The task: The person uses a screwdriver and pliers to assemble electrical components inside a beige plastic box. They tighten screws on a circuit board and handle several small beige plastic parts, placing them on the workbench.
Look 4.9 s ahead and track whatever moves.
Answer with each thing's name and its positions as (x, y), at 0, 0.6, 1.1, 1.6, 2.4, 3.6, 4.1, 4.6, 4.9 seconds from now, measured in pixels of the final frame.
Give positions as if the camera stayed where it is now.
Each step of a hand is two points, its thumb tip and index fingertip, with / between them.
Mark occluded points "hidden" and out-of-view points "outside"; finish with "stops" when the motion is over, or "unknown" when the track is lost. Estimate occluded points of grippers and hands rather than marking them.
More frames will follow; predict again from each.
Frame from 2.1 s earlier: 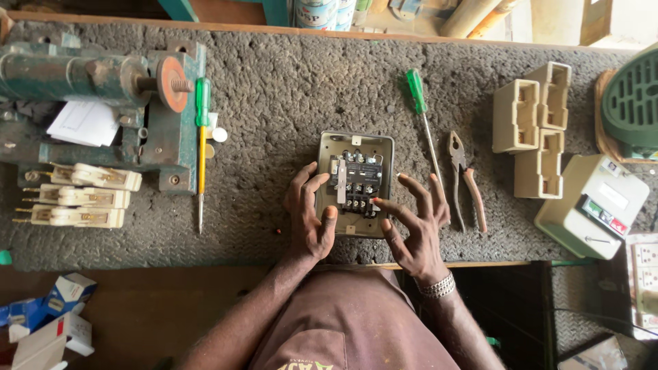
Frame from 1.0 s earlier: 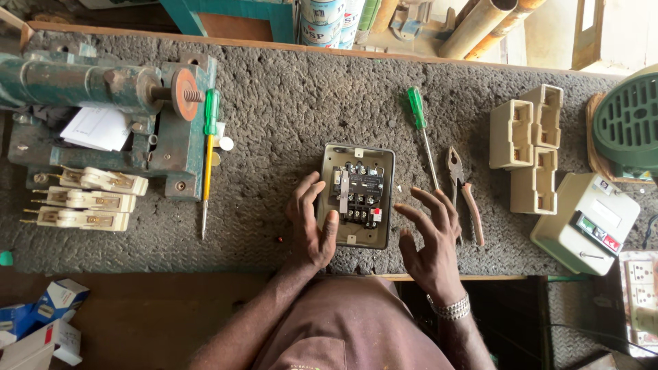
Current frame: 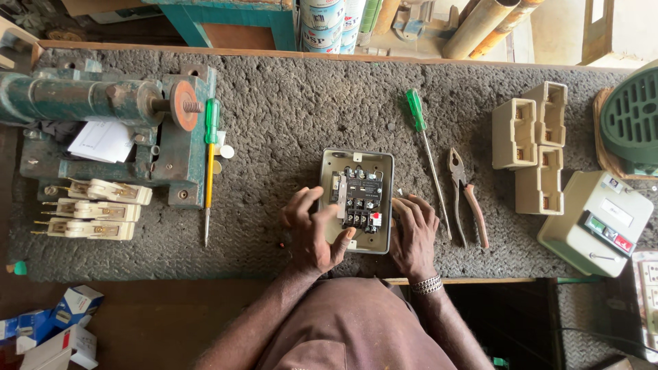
open beige starter box with black contactor: (356, 201) (356, 201) (356, 201) (360, 199) (321, 198) (234, 205) stops
yellow-shaft screwdriver with green handle: (210, 172) (210, 172) (210, 172) (210, 172) (210, 172) (207, 179) (171, 215) (307, 159) (384, 146)
steel-shaft screwdriver with green handle: (430, 162) (430, 162) (430, 162) (436, 149) (429, 161) (461, 176) (505, 193) stops
pliers with pink handle: (464, 195) (464, 195) (464, 195) (468, 184) (460, 195) hidden hidden (528, 240) (528, 240)
beige ceramic fuse base: (515, 134) (515, 134) (515, 134) (515, 134) (515, 134) (515, 134) (499, 133) (412, 164) (367, 204)
left hand: (353, 231)/(335, 205) (358, 226)/(345, 204) (356, 227)/(338, 204) (341, 221)/(326, 198) (283, 204)/(277, 177) (200, 220)/(199, 219) (168, 269)/(175, 275) (299, 253)/(322, 253) (357, 200)/(369, 211)
right hand: (391, 223)/(394, 200) (390, 218)/(392, 198) (388, 217)/(390, 198) (454, 216)/(460, 199) (440, 217)/(451, 215) (465, 245)/(478, 221) (490, 149)/(509, 143) (409, 184)/(419, 174) (367, 214)/(367, 198)

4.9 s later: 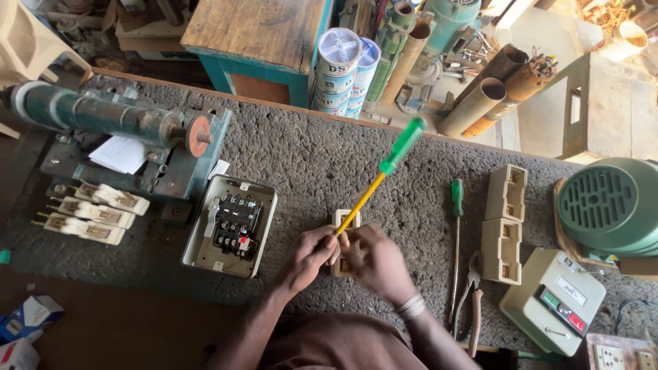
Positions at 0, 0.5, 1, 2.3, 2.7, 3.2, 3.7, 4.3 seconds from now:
yellow-shaft screwdriver with green handle: (367, 195) (442, 218) (385, 196) (372, 194) (373, 194) (376, 196) (382, 192) (369, 191)
left hand: (337, 237)/(346, 249) (349, 209)/(359, 201) (340, 211)/(357, 202) (356, 210)/(365, 210) (357, 213)/(366, 210) (358, 211)/(367, 212) (363, 212)/(367, 209) (359, 215)/(367, 204)
right hand: (345, 253)/(349, 239) (441, 213)/(513, 184) (379, 191)/(429, 152) (371, 180)/(396, 152) (371, 182)/(396, 152) (389, 172)/(398, 164) (427, 164)/(391, 176) (362, 203)/(363, 192)

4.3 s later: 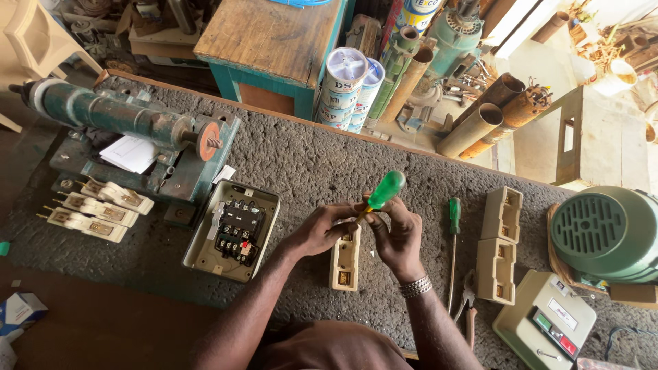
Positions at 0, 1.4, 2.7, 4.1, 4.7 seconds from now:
yellow-shaft screwdriver with green handle: (371, 206) (376, 216) (369, 225) (378, 214) (391, 215)
left hand: (359, 228)/(367, 218) (363, 231)/(365, 227) (369, 240)/(366, 233) (364, 230)/(364, 214) (338, 224)/(344, 204)
right hand: (363, 217)/(365, 206) (364, 226)/(367, 210) (415, 234)/(384, 210) (363, 230)/(364, 210) (375, 225)/(367, 214)

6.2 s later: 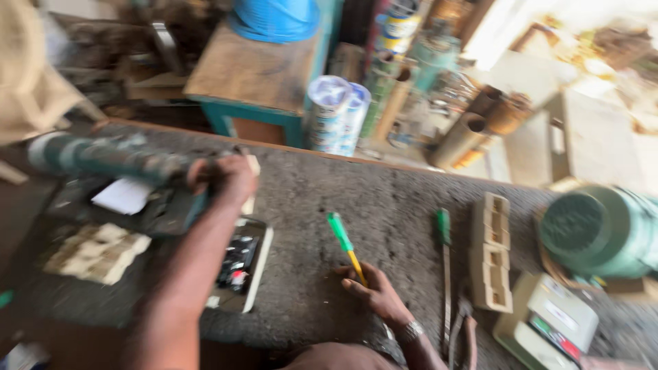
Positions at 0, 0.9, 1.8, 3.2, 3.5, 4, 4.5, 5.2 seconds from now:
yellow-shaft screwdriver with green handle: (356, 264) (511, 257) (402, 223) (389, 231) (384, 231) (377, 232) (382, 223) (374, 219)
beige ceramic fuse base: (492, 277) (516, 268) (354, 276) stops
left hand: (245, 171)/(243, 168) (278, 205)/(276, 191) (357, 318)/(345, 245) (365, 249)/(367, 244) (364, 248)/(366, 244) (364, 251)/(367, 247) (376, 239)/(376, 234) (369, 243)/(376, 236)
right hand: (343, 283)/(342, 275) (499, 268)/(509, 271) (398, 239)/(387, 239) (371, 237)/(375, 229) (379, 231)/(400, 201) (402, 206)/(385, 221) (397, 224)/(382, 212) (370, 230)/(365, 210)

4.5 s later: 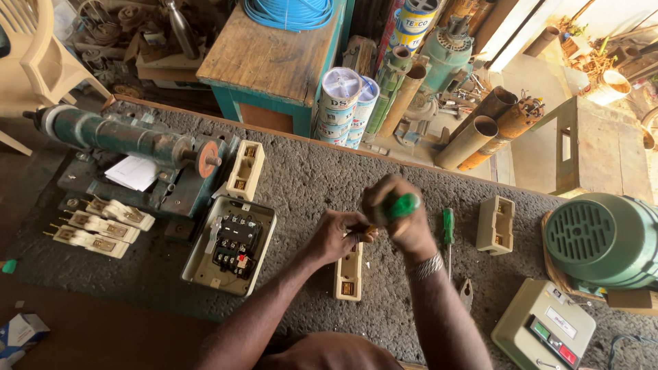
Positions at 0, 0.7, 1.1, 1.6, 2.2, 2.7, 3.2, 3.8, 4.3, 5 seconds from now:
yellow-shaft screwdriver with green handle: (380, 219) (372, 215) (370, 219) (375, 221) (376, 220) (382, 229) (382, 231) (371, 236) (381, 233) (375, 232)
left hand: (373, 235)/(374, 230) (365, 239)/(373, 232) (375, 237)/(362, 226) (366, 235)/(362, 230) (366, 239)/(363, 229) (367, 245)/(368, 240) (365, 246)/(368, 242) (377, 245)/(373, 234) (370, 252)/(365, 243) (363, 250)/(365, 241)
right hand: (396, 221)/(381, 209) (368, 226)/(364, 205) (359, 229)/(362, 216) (358, 232)/(362, 215) (360, 230)/(362, 213) (366, 236)/(370, 219) (366, 239)/(369, 226) (362, 241)/(362, 228) (365, 238)/(367, 221) (365, 239)/(366, 228)

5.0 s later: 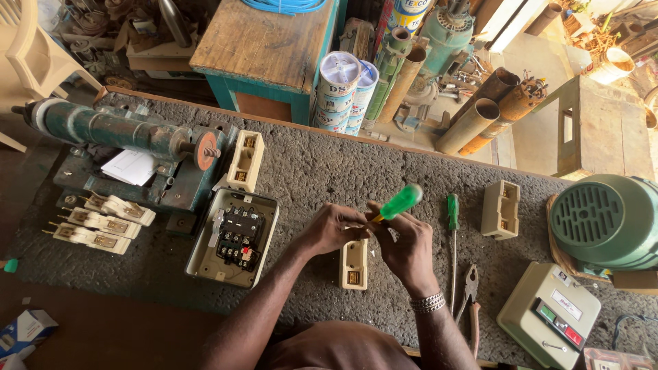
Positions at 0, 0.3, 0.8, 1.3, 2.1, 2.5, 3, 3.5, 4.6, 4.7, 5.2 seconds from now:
yellow-shaft screwdriver with green handle: (381, 216) (378, 217) (389, 216) (407, 215) (397, 232) (397, 236) (396, 248) (402, 251) (403, 247) (404, 232) (393, 195)
beige ceramic fuse base: (354, 258) (353, 258) (353, 255) (354, 253) (333, 202) (275, 162) (269, 167) stops
beige ceramic fuse base: (501, 210) (501, 210) (501, 210) (501, 210) (501, 210) (501, 210) (501, 210) (502, 207) (358, 244) stops
left hand: (367, 235)/(369, 226) (371, 236)/(364, 227) (350, 230)/(350, 223) (379, 282)/(337, 226) (338, 205)/(314, 174) (287, 163)/(264, 118) (278, 172)/(264, 133) (344, 292)/(339, 251) (344, 287)/(350, 212) (346, 290)/(352, 213) (368, 214)/(381, 207)
right hand: (371, 224)/(371, 213) (365, 229)/(366, 210) (381, 224)/(376, 200) (403, 223)/(403, 221) (394, 234)/(395, 226) (392, 236)/(396, 227) (391, 253)/(398, 231) (483, 214)/(510, 194) (389, 203)/(395, 179) (401, 189)/(402, 166) (408, 181)/(438, 162)

